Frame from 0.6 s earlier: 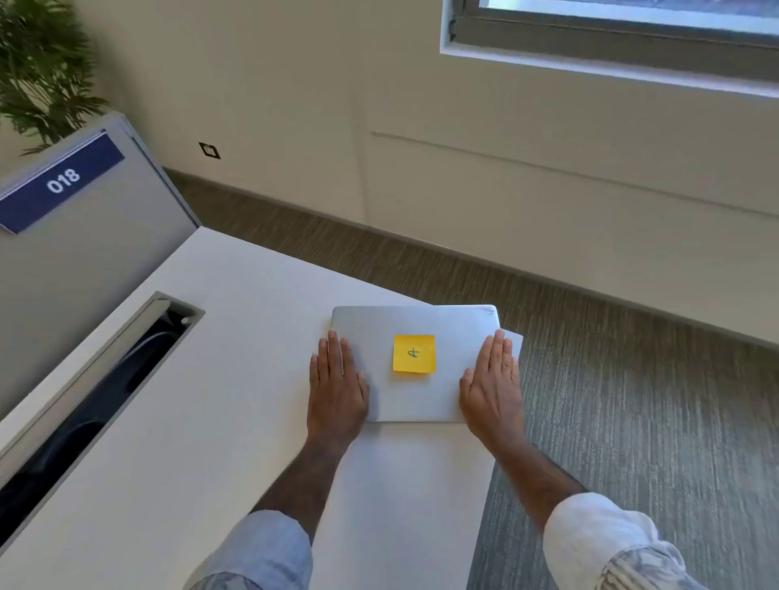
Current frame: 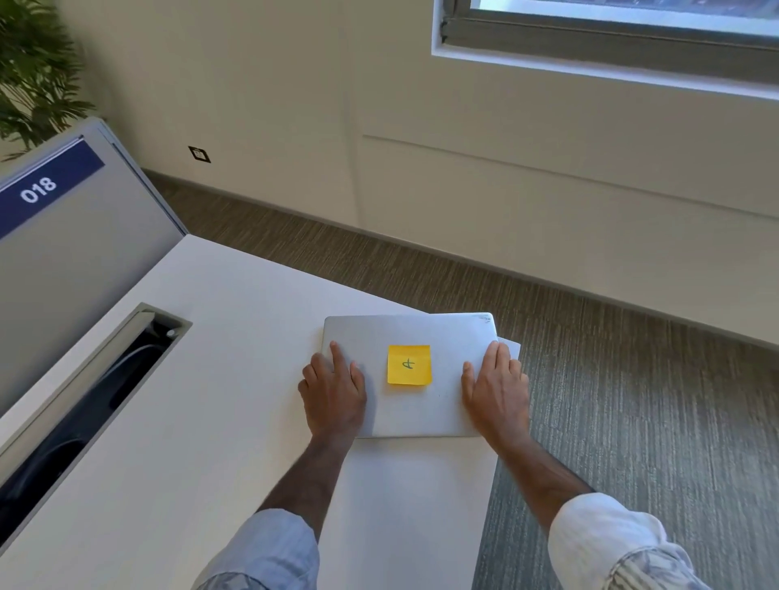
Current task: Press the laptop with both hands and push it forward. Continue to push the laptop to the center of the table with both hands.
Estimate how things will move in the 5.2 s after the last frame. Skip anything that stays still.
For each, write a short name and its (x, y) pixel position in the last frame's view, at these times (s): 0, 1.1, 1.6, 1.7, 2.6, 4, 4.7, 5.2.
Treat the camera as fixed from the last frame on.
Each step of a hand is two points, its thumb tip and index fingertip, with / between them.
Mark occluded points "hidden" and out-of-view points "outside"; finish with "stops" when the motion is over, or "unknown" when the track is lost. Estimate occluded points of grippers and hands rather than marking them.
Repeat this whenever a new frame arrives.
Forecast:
silver laptop with yellow sticky note: (410, 373) (405, 385) (379, 404) (372, 406) (246, 506) outside outside outside
left hand: (353, 370)/(332, 358) (345, 370)/(322, 361) (313, 389)/(290, 380) (304, 393)/(281, 384) (147, 515)/(124, 506) outside outside outside
right hand: (471, 369)/(497, 357) (457, 369)/(494, 350) (431, 383)/(469, 362) (425, 385)/(462, 364) (307, 471)/(351, 433) outside outside outside

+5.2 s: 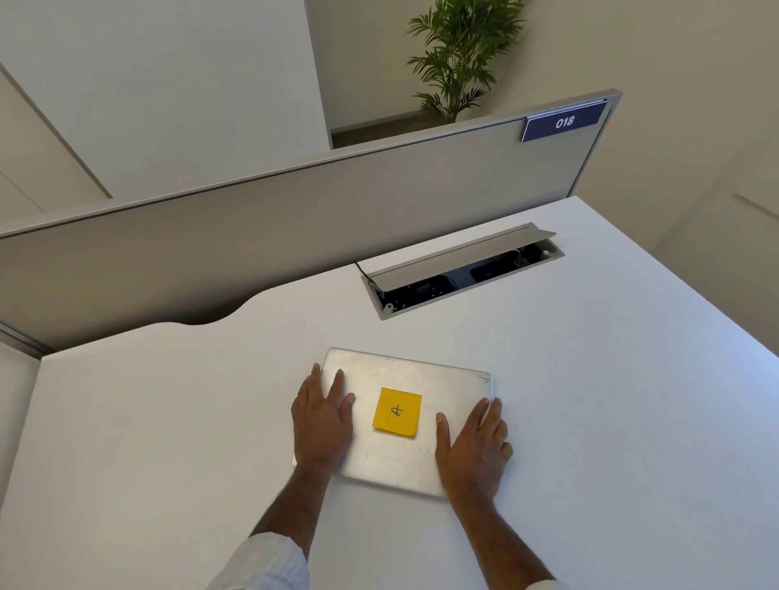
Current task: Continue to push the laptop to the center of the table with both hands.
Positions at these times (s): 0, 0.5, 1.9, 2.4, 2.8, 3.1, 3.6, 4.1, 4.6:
silver laptop with yellow sticky note: (400, 420) (400, 419) (393, 423) (373, 433) (364, 441) stops
left hand: (346, 398)/(337, 381) (353, 403)/(339, 384) (364, 402)/(319, 399) (343, 420)/(295, 426) (331, 430)/(274, 430) (324, 427)/(269, 426) (323, 432)/(276, 432) (323, 434)/(279, 434) (315, 438)/(278, 435)
right hand: (445, 419)/(486, 412) (437, 419)/(480, 408) (425, 406)/(472, 388) (405, 404)/(446, 376) (395, 407)/(431, 375) (393, 411)/(429, 380) (394, 412)/(428, 384) (393, 416)/(428, 390) (395, 412)/(422, 376)

